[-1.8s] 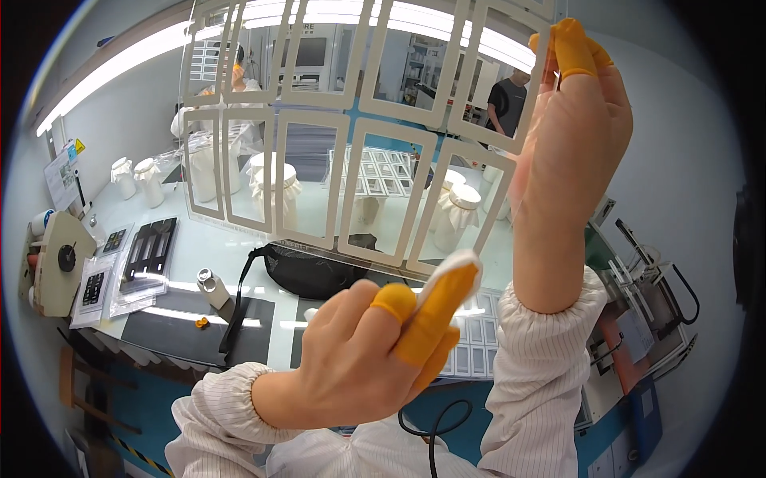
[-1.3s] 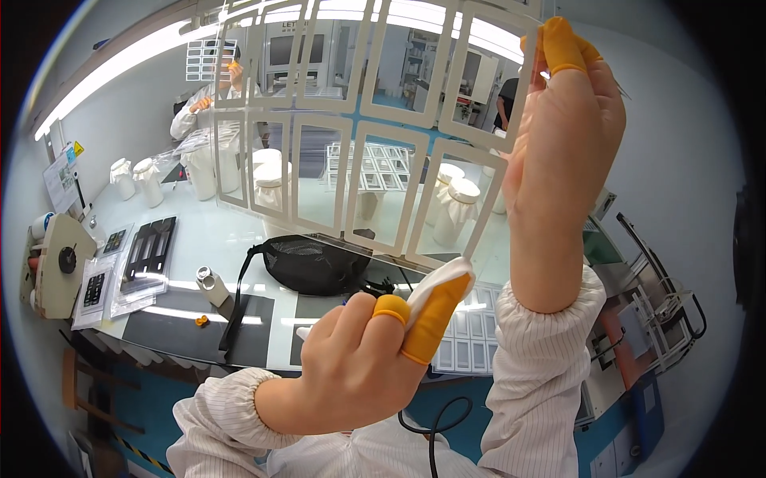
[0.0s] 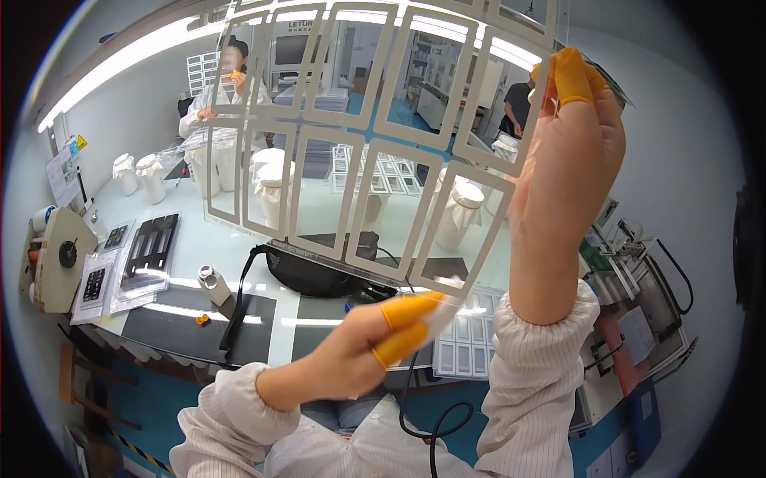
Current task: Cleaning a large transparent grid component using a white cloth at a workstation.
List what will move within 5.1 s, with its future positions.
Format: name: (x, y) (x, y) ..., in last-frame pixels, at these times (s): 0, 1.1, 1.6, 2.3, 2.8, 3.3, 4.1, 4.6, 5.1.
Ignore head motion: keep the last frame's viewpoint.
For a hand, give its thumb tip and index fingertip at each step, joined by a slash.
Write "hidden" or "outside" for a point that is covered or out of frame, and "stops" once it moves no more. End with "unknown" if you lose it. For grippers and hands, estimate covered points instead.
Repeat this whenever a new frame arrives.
transparent sheet with white grid frames: (373, 134) (345, 135) (355, 140) (359, 146) (368, 146) (359, 153) (357, 137) (352, 145) (354, 129)
white cloth: (440, 318) (449, 352) (437, 283) (435, 277) (439, 236) (448, 253) (443, 233) (463, 203) (458, 349)
left hand: (421, 338)/(437, 319) (412, 388)/(431, 369) (407, 337)/(423, 297) (407, 332)/(422, 293) (408, 301)/(433, 246) (406, 311)/(433, 263) (405, 297)/(435, 245) (417, 279)/(455, 219) (432, 375)/(446, 353)
right hand: (568, 82)/(566, 65) (551, 74)/(553, 61) (547, 81)/(544, 62) (557, 80)/(556, 69) (566, 69)/(551, 62) (573, 68)/(562, 54) (579, 65)/(559, 46) (572, 66)/(555, 40) (564, 55)/(559, 45)

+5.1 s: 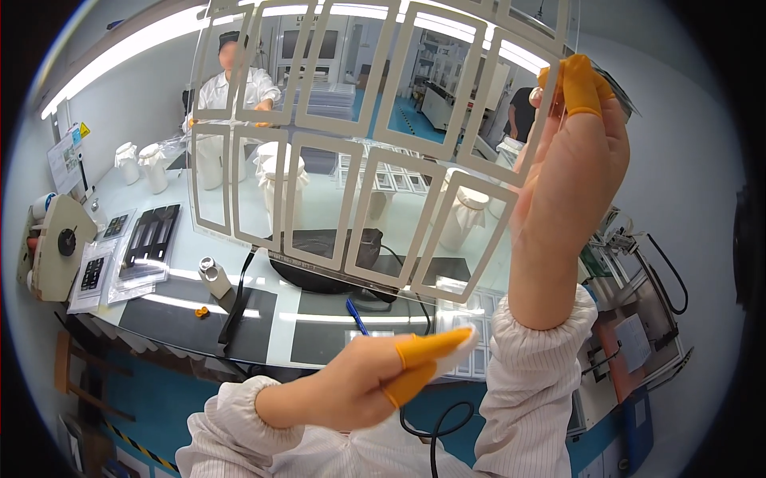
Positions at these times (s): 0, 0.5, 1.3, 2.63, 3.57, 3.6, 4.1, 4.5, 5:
transparent sheet with white grid frames: (369, 137) (353, 137) (357, 133) (396, 121) (404, 128) (403, 124) (390, 129) (367, 140) (378, 141)
white cloth: (457, 350) (432, 289) (411, 331) (361, 274) (362, 300) (365, 307) (358, 332) (402, 238) (429, 375)
left hand: (432, 374)/(445, 354) (409, 281)/(437, 262) (395, 323)/(420, 314) (335, 269)/(371, 253) (325, 304)/(363, 272) (328, 313)/(365, 284) (354, 314)/(379, 299) (369, 240)/(399, 237) (412, 378)/(431, 366)
right hand: (574, 80)/(570, 68) (543, 82)/(539, 62) (552, 77)/(546, 69) (586, 101)/(570, 102) (586, 118)/(578, 105) (586, 118)/(579, 105) (602, 130)/(589, 117) (571, 128)/(562, 116) (579, 137)/(566, 122)

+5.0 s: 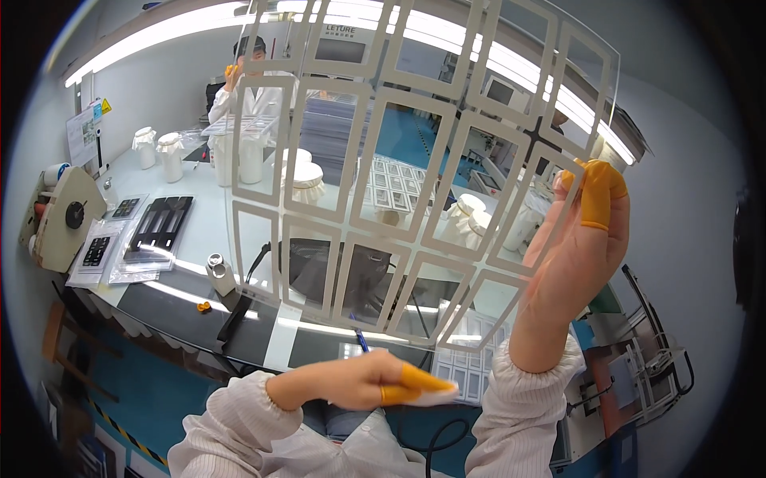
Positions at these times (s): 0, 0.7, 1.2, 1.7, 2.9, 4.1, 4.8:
transparent sheet with white grid frames: (413, 167) (422, 177) (424, 178) (454, 172) (476, 173) (404, 183) (401, 189)
white cloth: (431, 396) (449, 290) (331, 293) (260, 251) (385, 298) (396, 216) (386, 229)
left hand: (414, 397)/(433, 387) (419, 341)/(425, 312) (313, 350)/(319, 310) (245, 312)/(231, 270) (398, 326)/(371, 328) (397, 203)/(402, 203) (391, 218)/(396, 218)
right hand: (600, 185)/(589, 169) (596, 201)/(597, 185) (599, 205)/(596, 183) (620, 211)/(613, 195) (600, 182)/(596, 175) (489, 390)/(485, 387) (490, 383)/(503, 376)

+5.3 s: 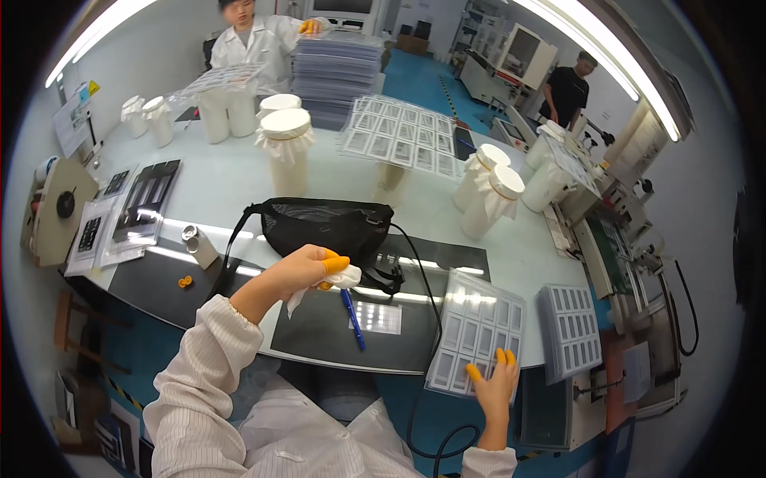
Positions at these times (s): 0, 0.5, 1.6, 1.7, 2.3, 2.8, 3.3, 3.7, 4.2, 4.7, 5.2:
transparent sheet with white grid frames: (476, 337) (476, 337) (476, 337) (476, 337) (447, 315) (353, 302) (290, 358) (304, 371) (305, 369) (310, 364) (292, 364)
white cloth: (335, 278) (205, 202) (191, 217) (192, 230) stops
clear protective film: hidden hidden hidden hidden hidden hidden hidden hidden (310, 289) (307, 320) (297, 384)
left hand: (338, 266)/(342, 272) (191, 214)/(189, 205) (209, 229)/(208, 221) (232, 244)/(232, 235) (411, 316)/(426, 309) (271, 334)/(285, 314) (257, 294)/(247, 268) (309, 300)/(307, 285) (308, 300)/(302, 280) (299, 353)/(296, 336) (284, 409)/(270, 413)
right hand: (471, 370)/(503, 352) (436, 384)/(452, 357) (448, 393)/(456, 373) (450, 394)/(457, 376) (416, 367)/(442, 374) (428, 299)/(456, 270) (306, 341)/(297, 325) (329, 365)/(318, 344) (333, 362)/(324, 341) (336, 360)/(332, 344) (317, 337)/(313, 338)

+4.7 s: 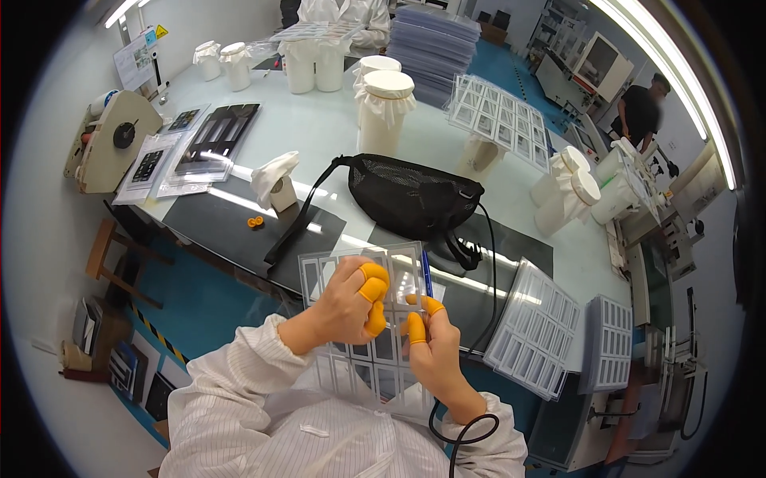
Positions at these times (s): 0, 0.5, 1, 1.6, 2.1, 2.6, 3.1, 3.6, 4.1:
transparent sheet with white grid frames: (369, 325) (349, 323) (348, 259) (420, 209) (440, 211) (457, 175) (418, 245) (420, 250) (440, 205)
clear protective film: (397, 277) (365, 342) (305, 369) (263, 341) hidden hidden hidden hidden hidden
clear protective film: hidden hidden hidden hidden hidden hidden (429, 125) (435, 196) (457, 187)
left hand: (380, 310)/(383, 292) (344, 367)/(326, 369) (302, 399)/(288, 400) (280, 370)/(278, 367) (303, 264)/(317, 244) (389, 302)/(381, 288) (399, 161)/(372, 101) (410, 159)/(412, 131) (453, 223)/(440, 220)
right hand: (416, 323)/(415, 306) (402, 296)/(397, 297) (443, 219)/(434, 214) (540, 184)/(525, 167) (557, 208)/(541, 185) (434, 187)/(482, 190) (498, 226)/(519, 231) (495, 267)/(517, 272) (581, 206)/(588, 215)

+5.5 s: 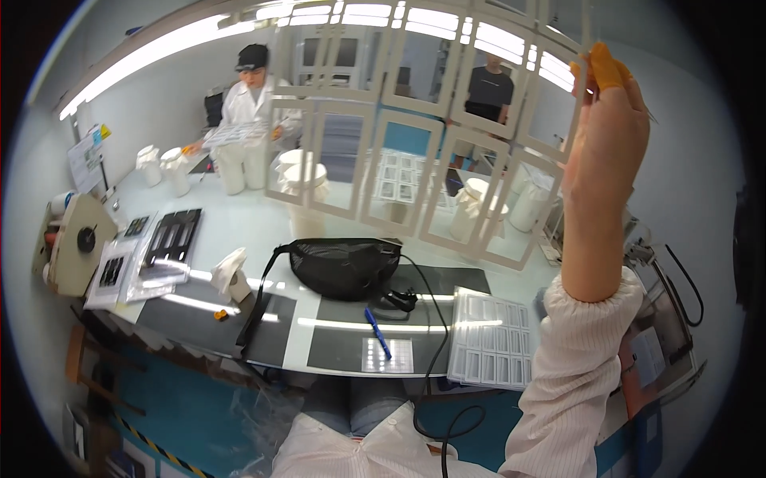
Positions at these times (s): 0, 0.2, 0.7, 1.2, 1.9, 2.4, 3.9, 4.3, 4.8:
transparent sheet with white grid frames: (416, 117) (406, 129) (397, 135) (394, 175) (417, 127) (427, 102) (387, 102) (383, 108) (376, 123)
white cloth: (229, 269) (229, 269) (237, 255) (217, 275) (207, 286) (218, 270) (447, 265) (452, 309) (450, 320)
left hand: (268, 457)/(257, 460) (281, 477)/outside (242, 254)/(235, 251) (207, 243)/(212, 243) (220, 280)/(223, 275) (220, 271)/(226, 258) (430, 273)/(465, 222) (424, 315)/(454, 278) (421, 325)/(449, 304)
right hand: (599, 75)/(590, 51) (564, 84)/(556, 56) (542, 103)/(532, 77) (512, 141)/(505, 122) (561, 98)/(552, 82) (612, 77)/(594, 66) (604, 73)/(597, 52) (604, 93)/(602, 65) (597, 92)/(591, 62)

